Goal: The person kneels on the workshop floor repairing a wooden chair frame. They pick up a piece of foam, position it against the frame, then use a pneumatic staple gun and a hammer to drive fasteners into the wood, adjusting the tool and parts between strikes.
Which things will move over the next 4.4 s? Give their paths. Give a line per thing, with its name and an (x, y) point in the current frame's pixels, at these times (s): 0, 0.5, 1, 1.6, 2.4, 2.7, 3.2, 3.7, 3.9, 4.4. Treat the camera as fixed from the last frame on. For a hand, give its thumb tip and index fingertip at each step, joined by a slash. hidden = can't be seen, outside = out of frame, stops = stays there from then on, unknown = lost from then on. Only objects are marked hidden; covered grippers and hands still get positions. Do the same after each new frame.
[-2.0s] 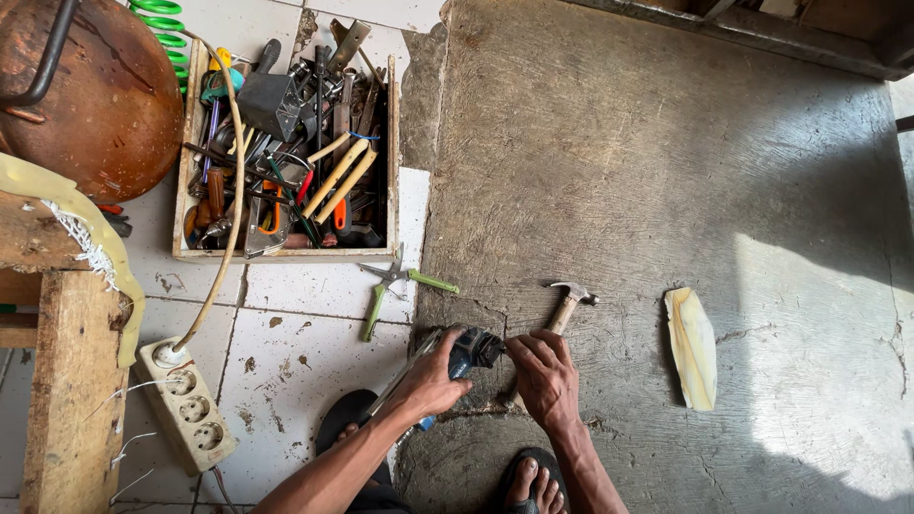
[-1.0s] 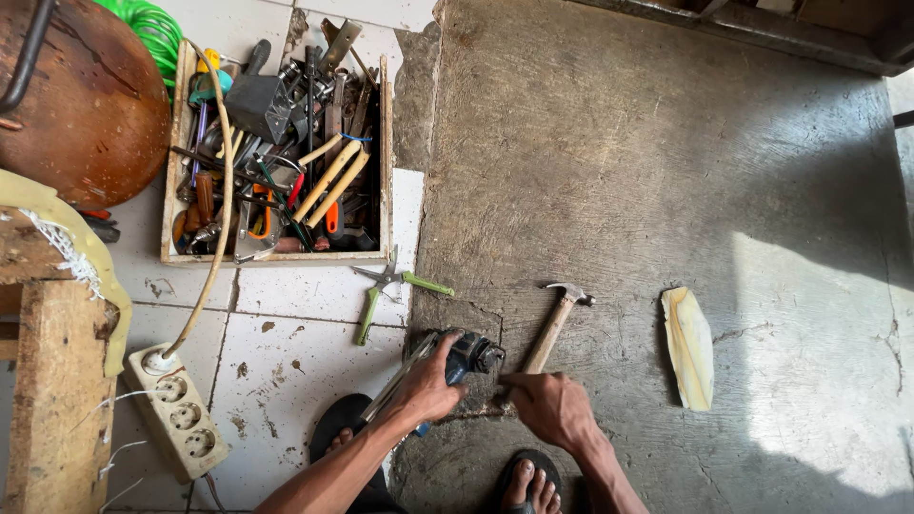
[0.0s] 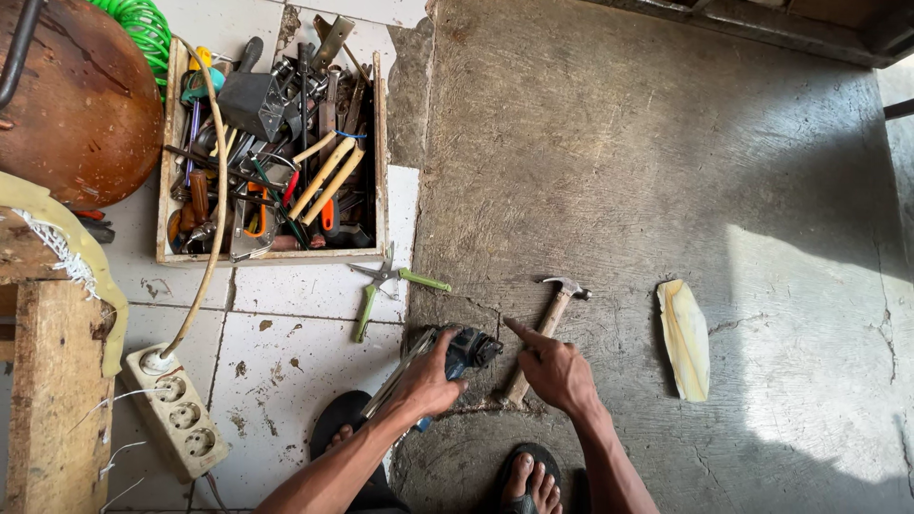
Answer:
small L-shaped hex key: (498, 327) (492, 325) (508, 335) (503, 342) (497, 352) (496, 336) (497, 330) (498, 318) (494, 315) (480, 328)
right hand: (529, 356)/(512, 329) (501, 333)/(511, 294) (522, 345)/(511, 333) (490, 364)/(474, 347) (519, 364)/(501, 347) (516, 326)/(501, 307) (523, 334)/(508, 316) (520, 320)/(503, 305) (514, 360)/(494, 351) (468, 347)/(472, 339)

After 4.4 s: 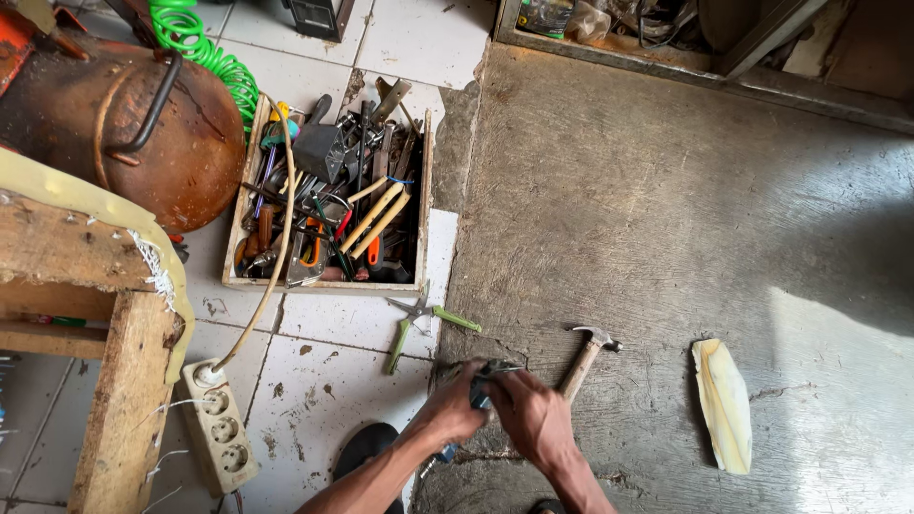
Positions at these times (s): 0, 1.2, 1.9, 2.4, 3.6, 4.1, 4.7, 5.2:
small L-shaped hex key: (508, 368) (509, 370) (529, 388) (517, 385) (522, 380) (512, 378) (501, 376) (503, 373)
left hand: (484, 418)/(479, 366) (482, 407)/(468, 354) (487, 429)/(482, 373) (481, 418)/(480, 361) (487, 412)/(476, 360) (484, 415)/(480, 358) (482, 393)/(461, 343) (483, 400)/(467, 343)
right hand: (496, 386)/(500, 379) (505, 399)/(511, 378) (541, 365)/(542, 370) (524, 378)/(515, 363) (524, 405)/(519, 389) (501, 391)/(515, 395) (491, 407)/(500, 404) (486, 386)/(488, 376)

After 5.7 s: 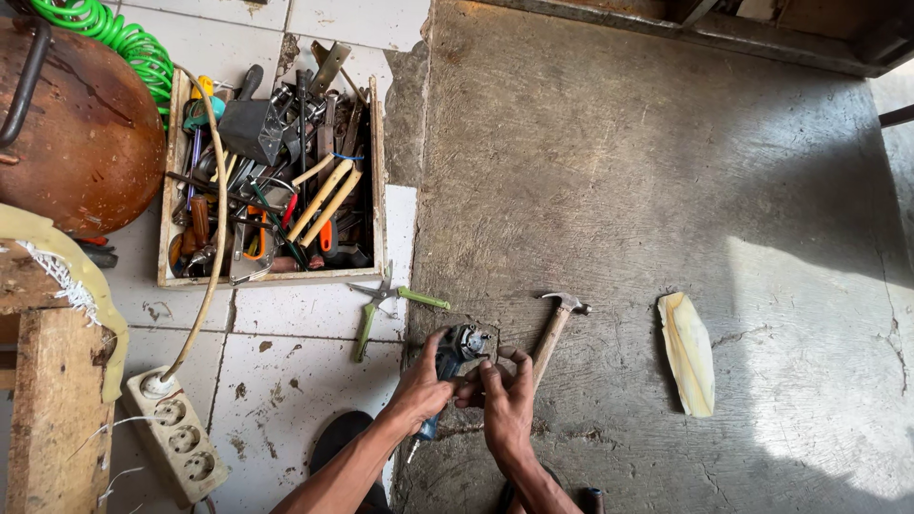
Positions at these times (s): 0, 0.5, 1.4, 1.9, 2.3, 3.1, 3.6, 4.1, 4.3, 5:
small L-shaped hex key: (486, 357) (505, 334) (500, 343) (491, 347) (498, 352) (497, 351) (498, 352) (499, 343) (486, 341) (481, 340)
right hand: (486, 365)/(495, 351) (520, 337)/(515, 323) (501, 358)/(503, 339) (516, 366)/(493, 346) (525, 369)/(498, 344) (516, 364)/(496, 350) (519, 364)/(496, 354) (521, 364)/(499, 342) (516, 363)/(493, 343) (479, 378)/(486, 364)

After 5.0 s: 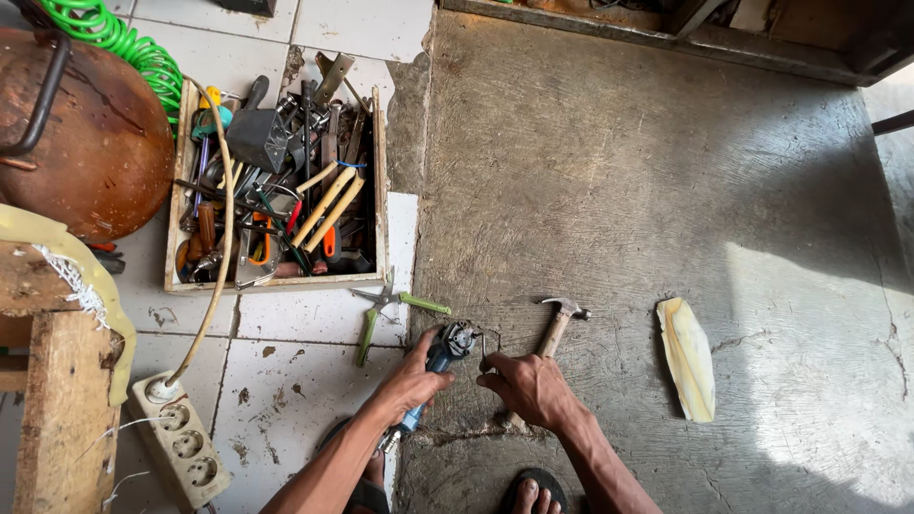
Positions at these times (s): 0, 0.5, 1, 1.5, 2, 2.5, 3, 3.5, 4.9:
blue and black pneumatic staple gun: (433, 368) (421, 366) (440, 370) (440, 375) (446, 386) stops
small L-shaped hex key: (481, 343) (471, 348) (494, 352) (482, 356) (494, 367) (507, 381) (504, 375) stops
left hand: (455, 378)/(438, 324) (440, 381)/(444, 327) (457, 387)/(447, 329) (464, 388)/(451, 331) (471, 406)/(459, 343) stops
right hand: (480, 381)/(486, 366) (452, 375)/(471, 348) (492, 356)/(500, 344) (482, 362)/(486, 357) (495, 375)/(499, 375) (523, 403)/(508, 375) (525, 400)/(506, 367) (523, 404)/(505, 372) (511, 401)/(494, 387)

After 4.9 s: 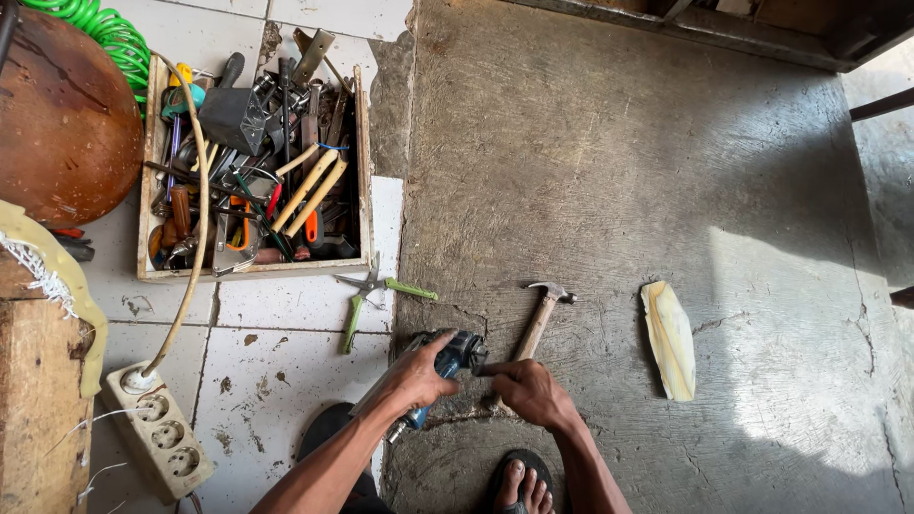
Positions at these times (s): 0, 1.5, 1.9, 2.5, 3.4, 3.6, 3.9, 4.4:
blue and black pneumatic staple gun: (434, 371) (430, 367) (421, 353) (430, 365) (424, 361) stops
small L-shaped hex key: (483, 358) (486, 334) (462, 340) (473, 346) hidden hidden hidden hidden
left hand: (455, 394)/(450, 331) (453, 384)/(448, 322) (441, 364)/(431, 307) (451, 383)/(443, 323) (445, 380)/(440, 321) (446, 381)/(443, 322) (442, 380)/(443, 323) (435, 380)/(445, 327)
right hand: (497, 382)/(480, 369) (472, 325)/(478, 315) (466, 361)/(468, 353) (476, 347)/(476, 348) (477, 350)/(474, 337) (485, 353)/(473, 337) (486, 356)/(469, 339) (480, 356)/(468, 342)

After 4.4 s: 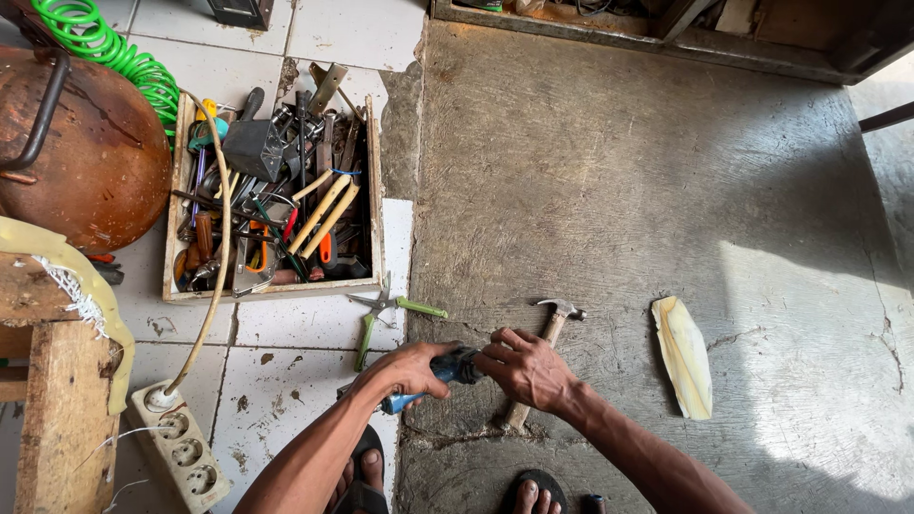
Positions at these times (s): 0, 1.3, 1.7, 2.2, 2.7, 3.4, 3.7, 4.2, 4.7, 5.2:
blue and black pneumatic staple gun: (431, 374) (452, 386) (444, 382) (436, 378) (435, 380) (425, 379) (431, 375) (446, 382) (431, 380) (421, 368)
small L-shaped hex key: hidden hidden hidden (492, 359) (493, 361) hidden hidden hidden hidden (483, 335)
left hand: (445, 397)/(456, 345) (477, 400)/(461, 347) (467, 397)/(457, 342) (457, 397)/(452, 341) (454, 399)/(454, 345) (438, 396)/(449, 343) (449, 391)/(446, 337) (470, 391)/(449, 340) (447, 401)/(446, 341) (440, 382)/(439, 334)
right hand: (490, 373)/(477, 359) (492, 356)/(496, 366) (486, 357)/(492, 359) (489, 357)/(490, 344) (493, 363)/(489, 350) (476, 356)/(493, 358) (475, 334)/(490, 350) (484, 335)/(497, 358) (481, 352)/(489, 359) (487, 356)/(487, 351)

